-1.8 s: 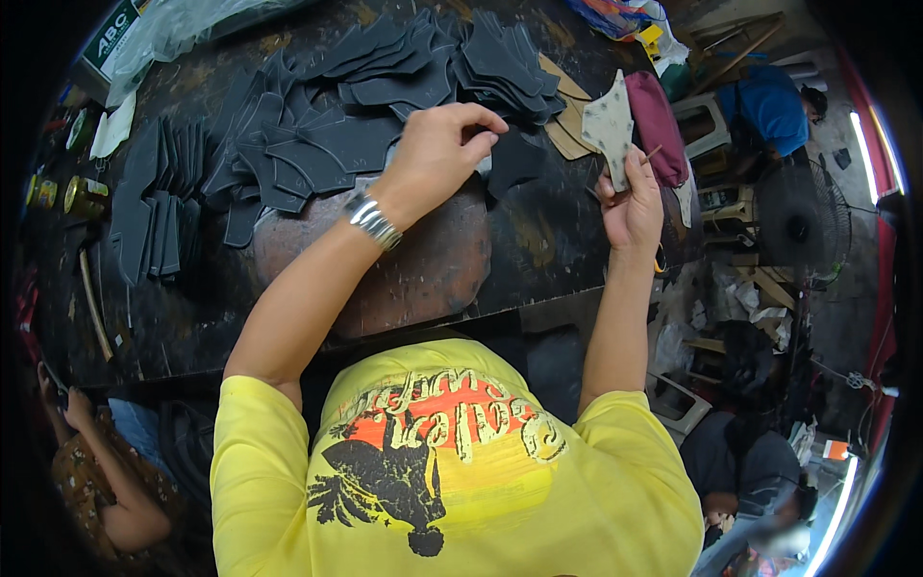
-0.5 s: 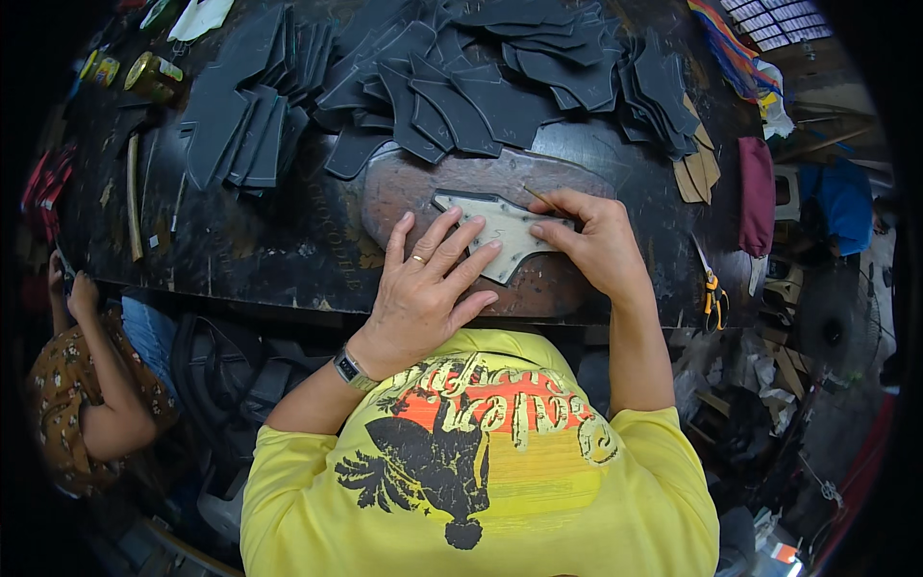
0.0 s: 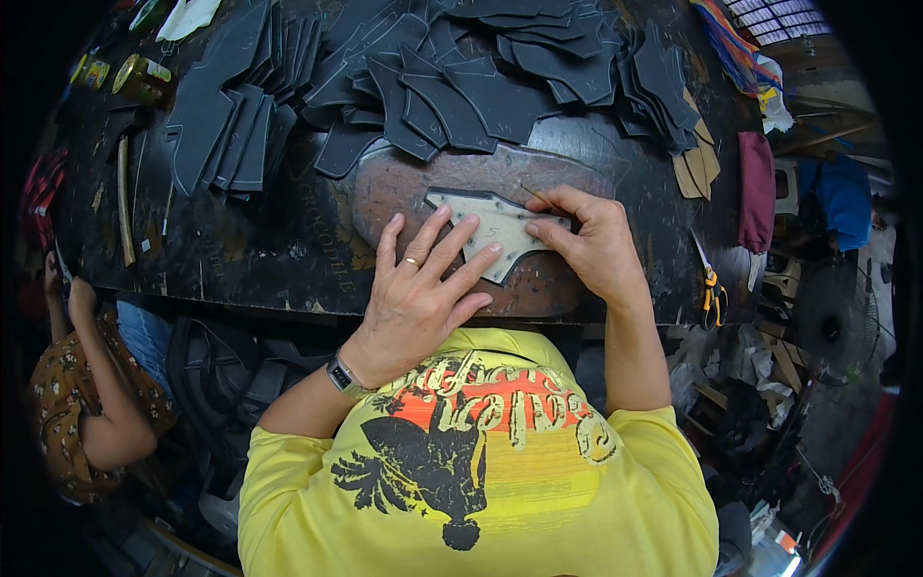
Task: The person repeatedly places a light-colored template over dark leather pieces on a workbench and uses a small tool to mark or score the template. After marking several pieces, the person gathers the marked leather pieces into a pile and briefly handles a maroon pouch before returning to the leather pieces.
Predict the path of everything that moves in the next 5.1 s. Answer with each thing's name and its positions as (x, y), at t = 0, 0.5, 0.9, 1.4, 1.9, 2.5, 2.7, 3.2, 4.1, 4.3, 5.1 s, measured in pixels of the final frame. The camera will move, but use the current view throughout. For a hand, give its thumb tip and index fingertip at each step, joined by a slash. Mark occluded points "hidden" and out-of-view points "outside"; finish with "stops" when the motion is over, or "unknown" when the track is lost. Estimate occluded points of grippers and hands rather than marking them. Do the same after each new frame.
thin marking tool: (538, 198) (572, 203) (561, 204) (561, 204) (598, 190) (603, 230) (601, 219) (595, 230) (556, 261) (536, 271) (562, 220)
left hand: (479, 303)/(496, 250) (479, 306)/(500, 254) (474, 280)/(496, 241) (472, 278)/(492, 235) (475, 274)/(495, 236) (474, 277)/(499, 240) (474, 271)/(498, 234) (474, 268)/(500, 231) (478, 265)/(502, 227) stops
right hand: (531, 226)/(531, 204) (566, 224)/(565, 215) (563, 219)/(566, 214) (565, 219)/(566, 214) (598, 195)/(596, 190) (586, 230)/(577, 218) (581, 220)/(575, 214) (581, 226)/(573, 220) (532, 263)/(525, 257) (522, 273)/(513, 271) (540, 220)/(536, 214)

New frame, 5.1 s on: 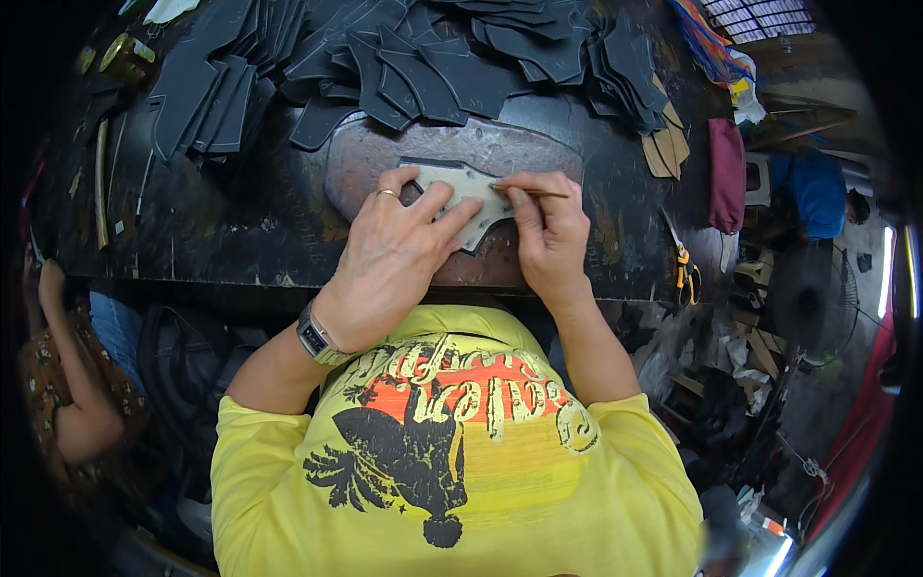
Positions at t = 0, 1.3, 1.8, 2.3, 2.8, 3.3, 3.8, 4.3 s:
light-colored perforated template: (469, 198) (455, 199) (452, 192) (455, 185) (452, 192) (448, 209) (452, 210) (464, 204)
thin marking tool: (532, 192) (495, 205) (502, 189) (479, 204) (493, 183) (467, 186) (468, 142) hidden
single dark leather piece: (469, 196) (456, 197) (454, 190) (457, 183) (454, 189) (450, 206) (454, 207) (458, 189)
left hand: (444, 243)/(479, 203) (410, 243)/(430, 211) (410, 241)/(431, 208) (411, 242)/(432, 208) (412, 242)/(433, 208) (413, 241)/(435, 210) (416, 239)/(433, 212) (414, 230)/(429, 198)
right hand: (510, 192)/(507, 185) (477, 218)/(468, 218) (475, 202)/(464, 203) (464, 206)/(454, 198) (470, 197)/(464, 196) (453, 180)/(449, 175) (437, 161)/(434, 157) (479, 168)/(478, 146)

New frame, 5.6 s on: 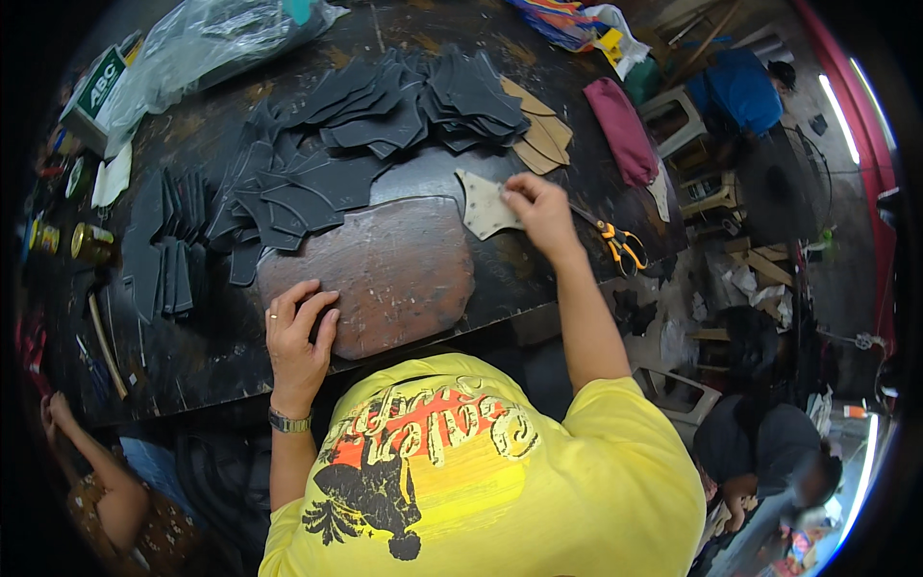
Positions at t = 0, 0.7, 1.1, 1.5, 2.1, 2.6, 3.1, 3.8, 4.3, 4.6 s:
light-colored perforated template: (486, 205) (500, 208) (567, 188) (680, 200) (657, 197) (637, 192) stops
maroon zippered pouch: (622, 130) (622, 130) (622, 130) (622, 130) (622, 130) (622, 130) (622, 130) (618, 130) (580, 145) (496, 227)
left hand: (332, 312)/(328, 295) (384, 290)/(380, 241) (384, 294)/(379, 246) (383, 296)/(377, 248) (383, 295)/(377, 249) (387, 295)/(380, 249) (392, 295)/(390, 249) (452, 254)/(462, 229) (455, 230)/(453, 169) (445, 221)/(448, 186)
right hand: (504, 190)/(506, 184) (505, 202)/(509, 194) (587, 188)/(588, 183) (691, 204)/(692, 204) (669, 181)/(675, 185) (521, 163)/(519, 158) (476, 197)/(468, 188) (629, 122)/(643, 117) (611, 153)/(616, 146) (537, 226)/(540, 207)

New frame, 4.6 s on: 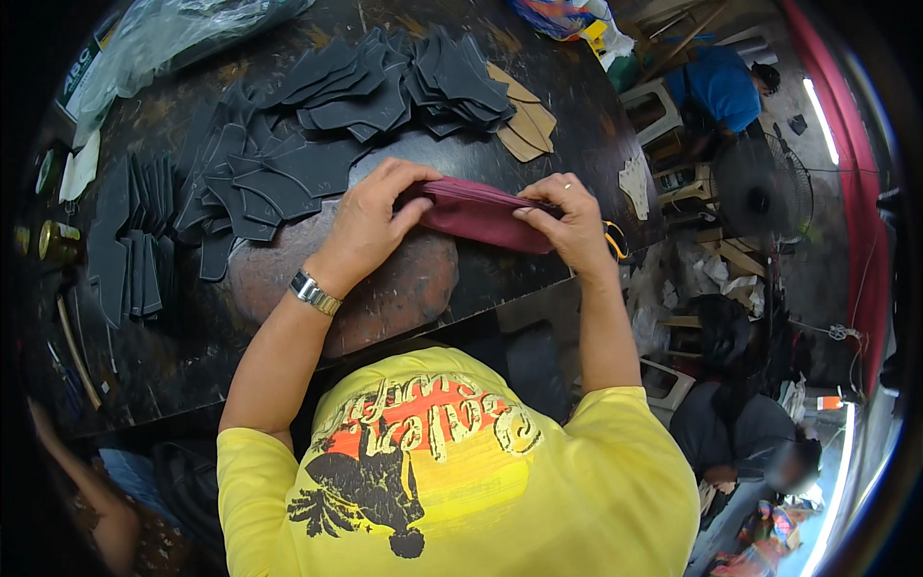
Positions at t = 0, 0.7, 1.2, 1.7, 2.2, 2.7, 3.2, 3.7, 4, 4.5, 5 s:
thin marking tool: hidden hidden hidden hidden (605, 222) (589, 234) (580, 236) (575, 235) hidden hidden hidden
left hand: (427, 208)/(432, 172) (424, 199)/(427, 179) (421, 200)/(427, 182) (425, 209)/(430, 188) (420, 207)/(425, 186) (417, 207)/(422, 186) (417, 206)/(419, 186) (419, 206)/(420, 186) (413, 201)/(415, 183) stops
right hand: (521, 215)/(525, 195) (578, 238)/(574, 218) (576, 233)/(572, 218) (576, 193)/(565, 192) (596, 214)/(581, 209) (583, 228)/(583, 216) (598, 227)/(591, 214) (600, 219)/(598, 207) (585, 233)/(582, 222) (584, 224)/(588, 208) (543, 233)/(544, 218)

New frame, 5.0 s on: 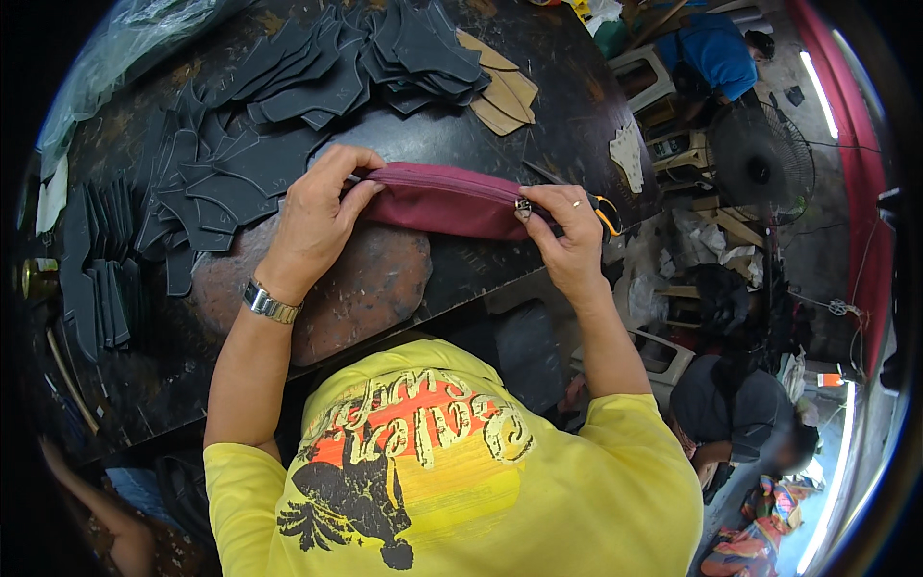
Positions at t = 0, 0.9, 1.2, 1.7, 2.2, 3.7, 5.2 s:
maroon zippered pouch: (444, 201) (443, 197) (557, 85) (571, 84) stops
stack of dark leather pieces: (425, 56) (425, 56) (425, 56) (425, 56) (425, 51) (442, 160) (478, 132)
left hand: (374, 184)/(375, 166) (373, 184)/(372, 158) (308, 284)/(302, 262) (367, 246)/(352, 183) (428, 94)/(384, 96) (438, 216)/(386, 104) (337, 260)/(316, 198)
right hand: (526, 212)/(527, 196) (501, 197)/(504, 178) (599, 103)/(602, 96) (484, 45)/(505, 31) (422, 59)/(455, 44) (443, 214)/(470, 115) (461, 156)/(453, 124)

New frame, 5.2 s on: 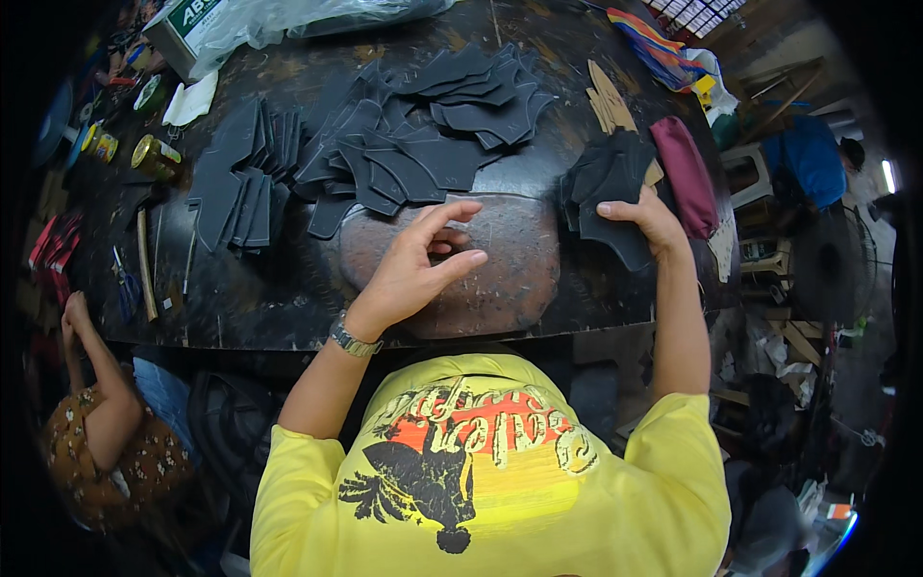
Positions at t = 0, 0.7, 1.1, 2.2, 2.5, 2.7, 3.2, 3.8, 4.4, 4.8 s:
stack of dark leather pieces: (609, 195) (593, 181) (592, 186) stops
fanned stack of dark leather pieces: (479, 98) (479, 98) (479, 98) (479, 98) (479, 98) (479, 98) (484, 97) (493, 98) (509, 85) (514, 124)
bunch of brown cardboard patterns: (614, 111) (614, 111) (637, 132) (626, 132) (634, 120) (632, 108) stops
left hand: (484, 260)/(480, 204) (593, 189)/(549, 150) (590, 188)/(536, 138) (587, 198)/(548, 136) (589, 193)/(547, 133) (576, 159)/(543, 117) (454, 59)/(433, 45) (493, 89)/(453, 56) (513, 67)/(477, 43) (522, 99)/(497, 68)
right hand: (598, 210)/(593, 182) (593, 183)/(611, 149) (619, 143)/(622, 131) (606, 154)/(613, 126) (619, 137)/(626, 116) (616, 105)/(616, 96) (526, 122)/(528, 67) (514, 95)/(526, 79) (499, 57)/(536, 36) (512, 85)/(539, 45)

